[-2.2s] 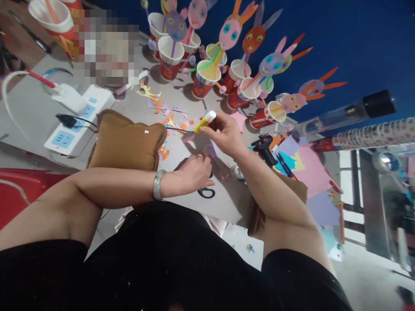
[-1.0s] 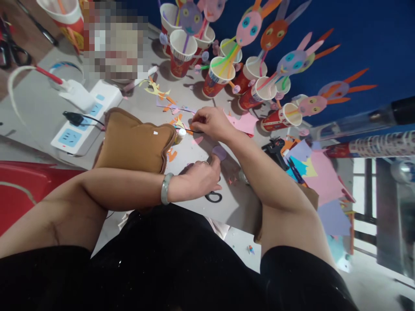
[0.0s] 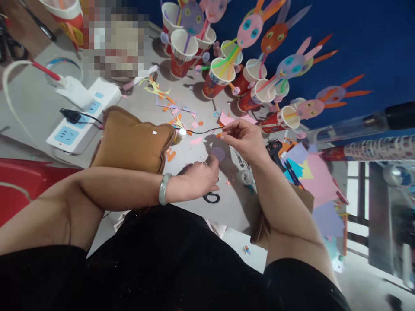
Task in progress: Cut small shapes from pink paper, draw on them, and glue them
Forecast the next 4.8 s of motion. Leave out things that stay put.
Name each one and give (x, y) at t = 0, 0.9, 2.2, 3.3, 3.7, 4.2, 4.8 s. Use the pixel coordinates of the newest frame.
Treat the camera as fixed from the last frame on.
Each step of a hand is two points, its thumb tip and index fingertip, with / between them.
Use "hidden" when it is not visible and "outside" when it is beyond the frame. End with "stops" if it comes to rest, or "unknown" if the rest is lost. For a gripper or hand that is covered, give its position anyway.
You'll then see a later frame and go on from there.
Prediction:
left hand: (216, 187)/(212, 162) (217, 188)/(214, 162) (222, 212)/(217, 211) (216, 188)/(218, 165) (215, 188)/(217, 166) (237, 203)/(226, 195) (232, 176)/(230, 182)
right hand: (218, 136)/(222, 132) (228, 153)/(222, 152) (226, 150)/(226, 151) (226, 151)/(225, 152) (226, 151)/(225, 152) (244, 155)/(248, 157) (241, 182)/(240, 186)

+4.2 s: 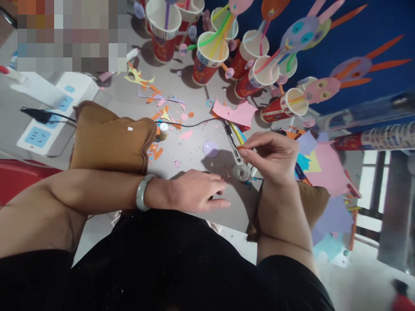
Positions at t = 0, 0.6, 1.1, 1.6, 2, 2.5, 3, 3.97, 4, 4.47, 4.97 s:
yellow glue stick with white end: (163, 130) (163, 130) (163, 130) (213, 56) (162, 145) stops
small orange paper circle: (191, 114) (191, 114) (191, 114) (191, 114) (191, 114) hidden hidden (193, 122) (194, 122) (217, 114) (217, 113)
left hand: (228, 203)/(218, 193) (224, 173)/(219, 181) (220, 204)/(212, 205) (217, 210)/(211, 208) stops
right hand: (235, 151)/(240, 152) (230, 182)/(229, 187) (177, 145)/(175, 125) (196, 61)/(215, 64) (159, 150)/(161, 146) (195, 116)/(192, 115) (197, 114)/(192, 114) (199, 123)/(195, 125) (202, 122)/(198, 123) (234, 110)/(233, 111) (220, 118)/(218, 114)

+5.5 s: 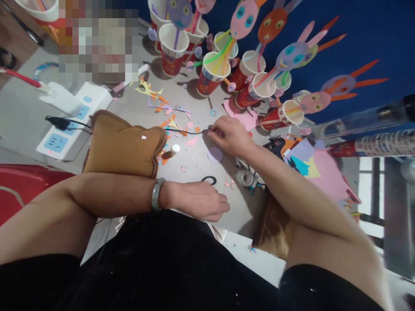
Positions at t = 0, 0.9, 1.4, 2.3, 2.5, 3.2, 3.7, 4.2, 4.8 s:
yellow glue stick with white end: (171, 152) (171, 152) (171, 152) (193, 103) (191, 104) stops
small orange paper circle: (211, 122) (190, 125) (188, 128) hidden hidden hidden hidden (107, 83) (115, 82)
small orange paper circle: hidden hidden hidden hidden hidden hidden hidden (137, 174) (147, 173)
left hand: (221, 214)/(217, 210) (222, 212)/(217, 208) (222, 211)/(217, 208) (222, 212)/(216, 209) (223, 212)/(217, 209) (233, 127)/(217, 142) (174, 132)/(161, 136) (97, 71)/(93, 92) (110, 78)/(101, 94)
right hand: (209, 130)/(210, 133) (187, 122)/(193, 125) (189, 128)/(189, 120) (184, 109)/(188, 106) (182, 111)/(188, 108) (228, 161)/(229, 159) (211, 206)/(205, 203) (165, 187)/(160, 165) (152, 194)/(149, 170)

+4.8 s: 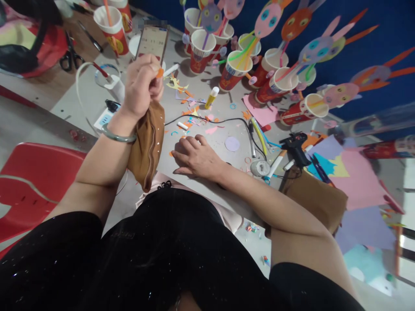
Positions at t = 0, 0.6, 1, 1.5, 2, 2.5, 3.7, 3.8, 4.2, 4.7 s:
small orange paper circle: (160, 73) (215, 114) (240, 133) (246, 135) (234, 139) (230, 143) hidden hidden hidden hidden
small orange paper circle: (172, 154) (214, 145) (214, 145) (214, 145) (214, 145) (214, 145) (214, 145) (214, 145) (214, 145) (226, 144)
left hand: (163, 66)/(154, 79) (244, 121)/(237, 127) (240, 127)/(234, 134) (236, 156)/(231, 152) (231, 175)/(232, 156) (230, 175)/(232, 158) (229, 176)/(232, 157) (229, 176)/(232, 157) (236, 179)/(240, 167) (233, 178)/(231, 180)
right hand: (174, 173)/(173, 152) (235, 141)/(241, 148) (244, 134)/(244, 138) (249, 134)/(250, 137) (233, 139)/(237, 141) (232, 143)/(234, 145) (236, 147)/(230, 145) (237, 146)/(229, 144) (224, 141)/(221, 142) (216, 144)/(215, 146)

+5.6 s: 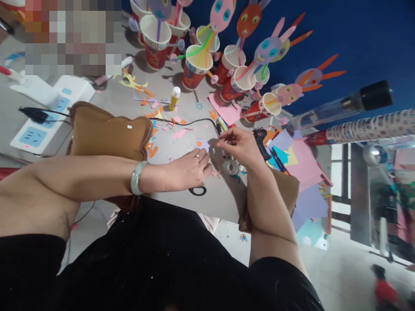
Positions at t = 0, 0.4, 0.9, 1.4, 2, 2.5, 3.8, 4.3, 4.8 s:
small orange paper circle: (217, 144) (207, 147) (207, 146) (206, 147) (207, 146) hidden hidden hidden (205, 149)
left hand: (205, 177)/(207, 163) (202, 184)/(204, 164) (202, 185)/(204, 164) (201, 185)/(202, 165) (204, 178)/(203, 161) (204, 175)/(204, 159) (206, 175)/(197, 163) (204, 170)/(194, 164) (211, 127)/(208, 126)
right hand: (214, 144)/(220, 139) (209, 146)/(210, 141) (208, 146)/(209, 137) (207, 146)/(208, 139) (207, 146)/(208, 138) (210, 145)/(207, 144) (217, 155)/(204, 148) (214, 155)/(203, 148) (247, 139)/(249, 141)

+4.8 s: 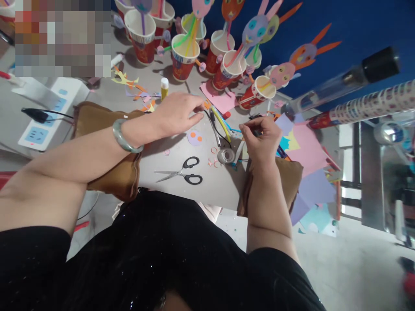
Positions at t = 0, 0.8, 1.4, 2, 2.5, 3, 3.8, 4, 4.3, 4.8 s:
left hand: (201, 115)/(200, 115) (191, 135)/(194, 128) (185, 138)/(184, 140) (189, 127)/(189, 127) (193, 156)/(189, 155) (191, 132)/(188, 136) (171, 123)/(173, 124) (172, 123)/(171, 124) (188, 126)/(189, 127) (207, 137)/(214, 130)
right hand: (241, 124)/(243, 127) (221, 132)/(219, 129) (198, 156)/(199, 139) (213, 138)/(215, 128) (243, 124)/(244, 123) (239, 125)/(238, 126) (234, 125)/(233, 128) (233, 125)/(232, 129) (225, 128)/(224, 132) (206, 133)/(208, 137)

